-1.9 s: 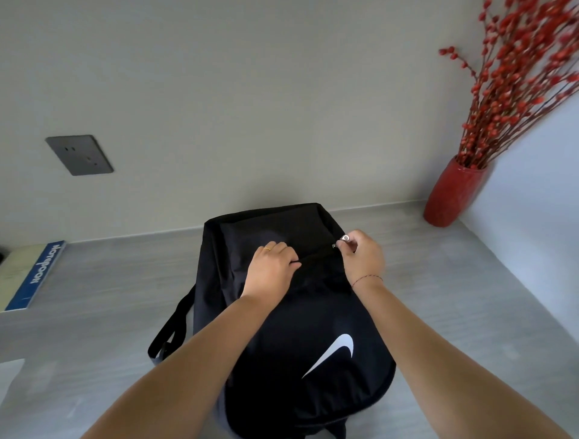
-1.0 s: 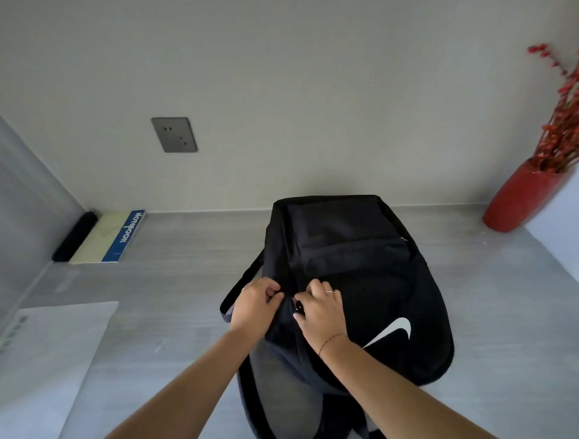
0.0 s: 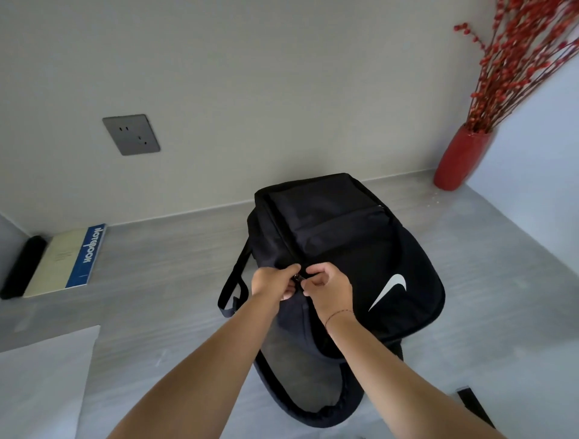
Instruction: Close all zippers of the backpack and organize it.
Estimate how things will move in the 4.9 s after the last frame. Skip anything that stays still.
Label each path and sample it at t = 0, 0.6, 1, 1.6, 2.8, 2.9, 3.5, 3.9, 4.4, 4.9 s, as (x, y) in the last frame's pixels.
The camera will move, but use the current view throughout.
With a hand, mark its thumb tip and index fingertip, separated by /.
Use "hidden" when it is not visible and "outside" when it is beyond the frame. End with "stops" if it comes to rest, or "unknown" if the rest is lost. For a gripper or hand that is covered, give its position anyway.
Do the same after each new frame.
black Nike backpack: (339, 261) (342, 263) (336, 265) (340, 262) (374, 255) (373, 255) (359, 250) (356, 249) (351, 260) (343, 247)
left hand: (298, 267)/(292, 280) (335, 293)/(333, 272) (326, 305)/(325, 297) (382, 318)/(372, 310) (437, 286)/(428, 284) (435, 291)/(429, 290) (434, 275)/(426, 274) (429, 275)/(421, 271) (327, 305)/(284, 327) (295, 254)/(288, 258)
right hand: (303, 281)/(305, 272) (356, 325)/(360, 315) (385, 332)/(386, 321) (425, 322)/(422, 313) (449, 264)/(452, 259) (447, 259)/(450, 255) (428, 232)/(433, 229) (409, 220)/(416, 216) (396, 258)/(396, 263) (394, 232)/(389, 238)

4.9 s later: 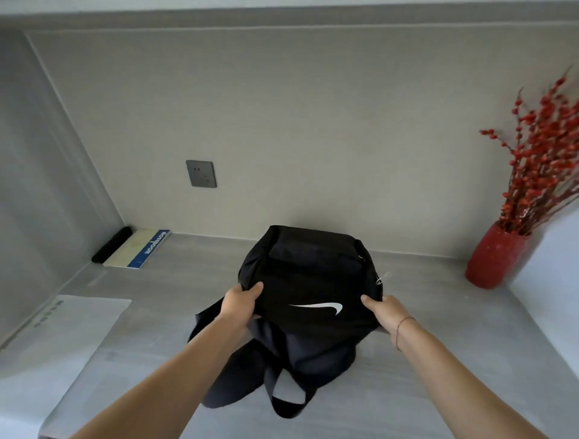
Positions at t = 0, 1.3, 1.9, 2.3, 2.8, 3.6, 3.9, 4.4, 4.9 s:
black Nike backpack: (308, 294) (287, 225) (303, 238) (300, 233) (278, 222) (285, 250) (289, 249) (290, 242) (285, 212)
left hand: (261, 284)/(258, 287) (282, 208)/(244, 211) (289, 213)/(286, 211) (269, 218)/(275, 218) (233, 195)/(242, 196) (274, 291)/(221, 241) (254, 263)/(223, 224) (243, 229)/(216, 233) (238, 192)/(244, 200)
right hand: (361, 296)/(359, 302) (316, 224)/(310, 219) (337, 214)/(320, 255) (332, 203)/(345, 184) (314, 176)/(310, 169) (349, 224)/(356, 224) (362, 224)/(367, 229) (327, 254)/(344, 244) (327, 206)/(323, 211)

